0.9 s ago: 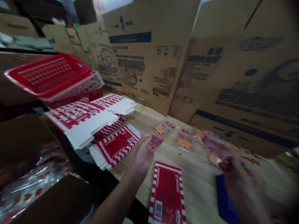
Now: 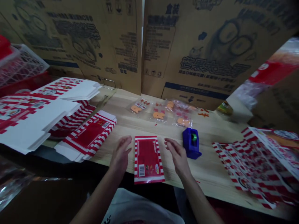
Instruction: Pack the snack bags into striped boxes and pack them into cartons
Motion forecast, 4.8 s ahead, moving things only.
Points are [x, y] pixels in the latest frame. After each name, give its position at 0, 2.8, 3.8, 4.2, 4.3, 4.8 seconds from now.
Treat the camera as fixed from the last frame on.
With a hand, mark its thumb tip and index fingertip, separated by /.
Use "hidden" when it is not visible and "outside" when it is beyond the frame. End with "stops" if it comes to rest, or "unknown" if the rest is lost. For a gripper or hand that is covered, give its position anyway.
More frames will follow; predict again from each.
red-and-white striped snack box: [149, 159] outside hidden hidden hidden hidden
striped display carton with white lid: [28, 115] [28, 115] [28, 115] [28, 115] [17, 111] [17, 114]
left hand: [132, 139]/[130, 139] outside [191, 151]/[183, 145] [79, 115]/[55, 99] [66, 121]/[46, 111] [54, 123]/[50, 130]
right hand: [168, 142]/[164, 140] outside unknown

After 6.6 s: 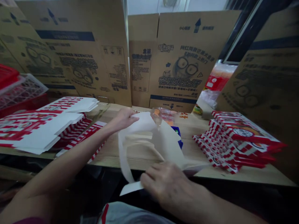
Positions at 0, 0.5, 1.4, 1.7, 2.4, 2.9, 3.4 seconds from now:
striped display carton with white lid: [152, 149] [153, 156] [150, 161] [154, 161] [153, 166] [156, 164] [158, 169]
left hand: [140, 118]/[131, 123] [148, 112]/[144, 116] [137, 149]/[130, 130] [138, 148]/[129, 129] [143, 151]/[136, 129] [145, 148]/[138, 131] [139, 142]/[137, 133]
right hand: [152, 181]/[149, 188] [140, 158]/[146, 158] [143, 162]/[135, 149] [190, 138]/[193, 126] [163, 148]/[171, 128] [156, 134]/[147, 131] [153, 156]/[146, 136]

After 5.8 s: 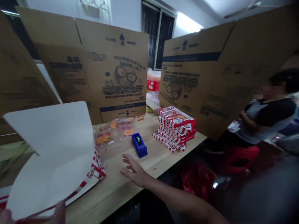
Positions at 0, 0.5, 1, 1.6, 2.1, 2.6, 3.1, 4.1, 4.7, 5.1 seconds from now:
red-and-white striped snack box: [177, 116] [177, 116] [177, 117] [172, 137] [145, 175] hidden hidden hidden hidden hidden
bunch of striped snack boxes: [176, 123] [176, 123] [176, 122] [172, 137] [144, 171] [138, 167] [138, 166] [137, 167] [134, 167] [131, 165]
right hand: [119, 171]/[121, 156] [195, 125]/[191, 133] [191, 120]/[188, 130] [192, 139]/[186, 140] [161, 162]/[157, 147] [157, 184]/[148, 167] [155, 182]/[149, 162] [156, 180]/[148, 156] [146, 181]/[127, 155] [142, 177]/[127, 153]

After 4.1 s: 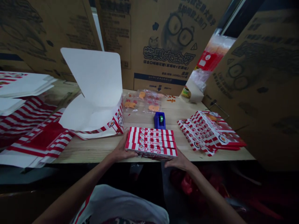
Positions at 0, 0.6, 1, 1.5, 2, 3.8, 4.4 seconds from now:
striped display carton with white lid: [94, 111] [94, 111] [94, 111] [94, 111] [94, 111] [111, 113] [114, 117]
bunch of striped snack boxes: [151, 143] [148, 142] [146, 139] [153, 118] [73, 80] [104, 124] [107, 125]
right hand: [166, 165]/[166, 139] [156, 160]/[147, 128] [153, 154]/[147, 127] [158, 127]/[156, 95] [87, 99]/[80, 61] [107, 126]/[101, 112] [103, 124]/[105, 114]

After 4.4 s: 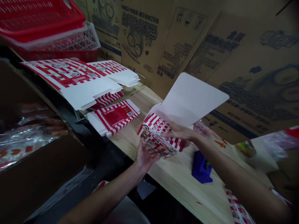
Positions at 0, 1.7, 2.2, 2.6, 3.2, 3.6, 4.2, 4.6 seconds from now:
bunch of striped snack boxes: outside outside outside outside [210, 203] [187, 178] [189, 182] [189, 181]
left hand: [142, 139]/[153, 141] [208, 183]/[207, 186] unknown
right hand: [161, 135]/[161, 124] [217, 141]/[214, 142] outside outside outside outside/[217, 194] outside/[240, 197] [207, 214]/[208, 173]

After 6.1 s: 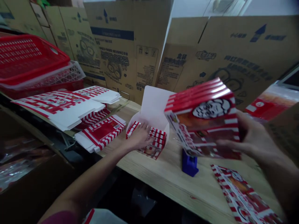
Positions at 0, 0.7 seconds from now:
bunch of striped snack boxes: [206, 121] [155, 118]
left hand: [155, 139]/[153, 130] [155, 145]/[149, 133]
right hand: [213, 141]/[216, 108] [159, 119]/[153, 109]

